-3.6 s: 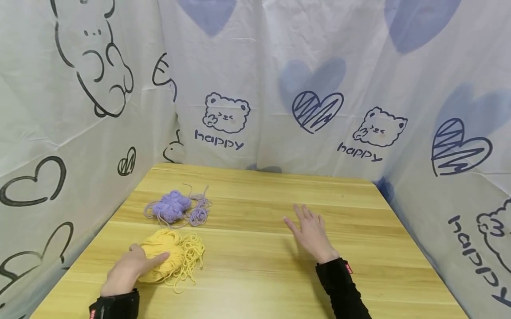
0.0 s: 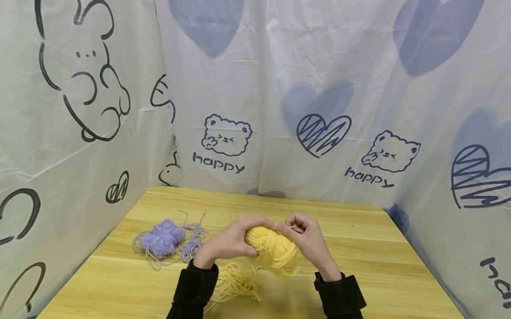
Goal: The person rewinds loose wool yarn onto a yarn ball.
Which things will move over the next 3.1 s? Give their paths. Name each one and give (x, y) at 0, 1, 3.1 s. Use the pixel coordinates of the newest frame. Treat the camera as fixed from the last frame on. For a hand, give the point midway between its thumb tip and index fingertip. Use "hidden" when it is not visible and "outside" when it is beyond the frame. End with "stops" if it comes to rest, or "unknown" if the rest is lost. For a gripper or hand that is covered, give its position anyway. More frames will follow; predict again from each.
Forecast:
yellow yarn ball with loose strand: (273, 247) (265, 210) (278, 222)
left hand: (265, 241) (253, 207) (264, 221)
right hand: (284, 232) (272, 228) (286, 234)

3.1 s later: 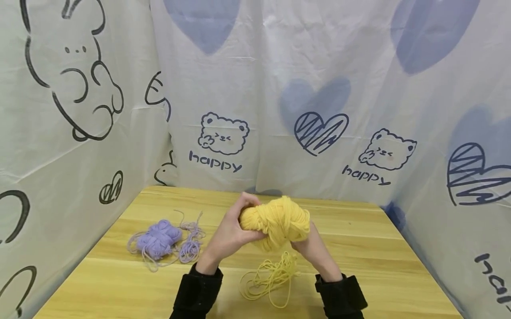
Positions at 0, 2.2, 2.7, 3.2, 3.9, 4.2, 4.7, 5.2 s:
yellow yarn ball with loose strand: (276, 222) (279, 234) (270, 212) (267, 213) (275, 236) (274, 240) (277, 239) (272, 217)
left hand: (262, 222) (265, 231) (255, 211) (255, 215) (264, 234) (264, 237) (263, 235) (257, 213)

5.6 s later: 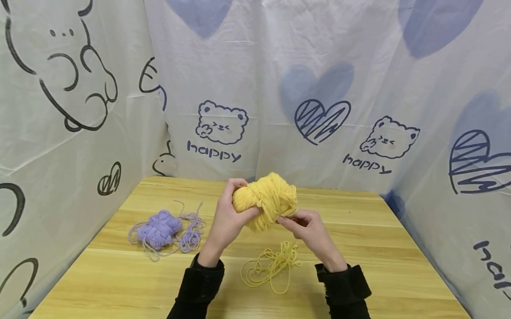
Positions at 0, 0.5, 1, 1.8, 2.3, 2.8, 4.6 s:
yellow yarn ball with loose strand: (267, 200) (271, 216) (278, 237) (280, 230) (273, 208) (268, 204) (276, 206)
left hand: (254, 199) (262, 216) (269, 232) (268, 225) (258, 205) stops
right hand: (278, 221) (289, 219) (289, 219) (287, 222) (287, 224) (286, 222) (282, 218)

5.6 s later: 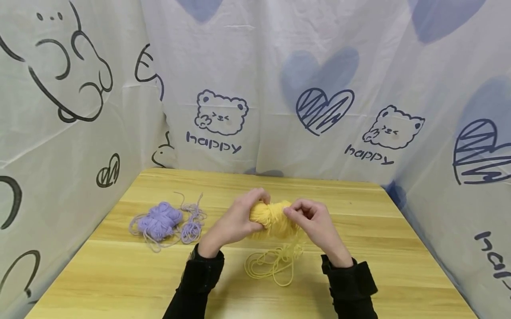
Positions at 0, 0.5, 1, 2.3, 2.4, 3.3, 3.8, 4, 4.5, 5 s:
yellow yarn ball with loose strand: (274, 218) (278, 234) (274, 204) (275, 225) (277, 229) (275, 202) (270, 195) (271, 196) (272, 201) (272, 202)
left hand: (264, 218) (268, 228) (257, 199) (263, 222) (264, 225) (258, 201) (254, 196) (258, 193) (266, 195) (265, 195)

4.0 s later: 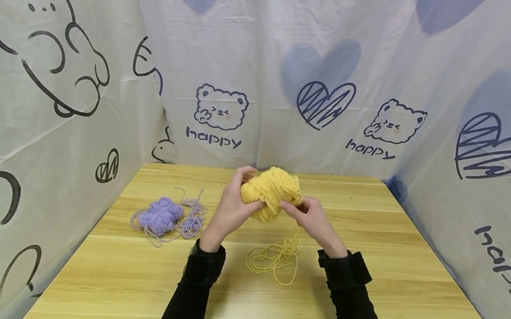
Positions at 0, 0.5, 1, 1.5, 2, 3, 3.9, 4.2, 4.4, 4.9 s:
yellow yarn ball with loose strand: (271, 192) (273, 198) (272, 198) (269, 196) (265, 195) (284, 222) (247, 170) (249, 173) (260, 185) (278, 221)
left hand: (259, 189) (267, 191) (266, 191) (263, 190) (260, 189) (273, 214) (232, 170) (239, 173) (253, 185) (272, 220)
right hand: (280, 207) (282, 206) (280, 206) (287, 207) (286, 210) (291, 206) (282, 218) (288, 219) (292, 217) (301, 205)

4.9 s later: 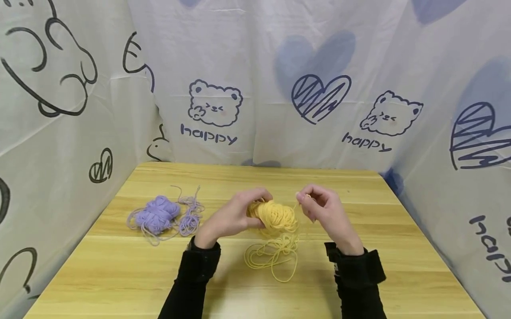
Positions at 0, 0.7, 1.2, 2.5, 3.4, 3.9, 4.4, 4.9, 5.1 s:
yellow yarn ball with loose strand: (273, 218) (264, 188) (255, 181) (261, 185) (274, 213) (277, 216) (261, 184) (255, 182) (261, 187)
left hand: (268, 217) (248, 187) (245, 179) (245, 182) (266, 213) (262, 211) (245, 184) (248, 183) (253, 190)
right hand: (296, 202) (277, 208) (274, 219) (275, 215) (294, 204) (283, 207) (275, 213) (283, 217) (289, 211)

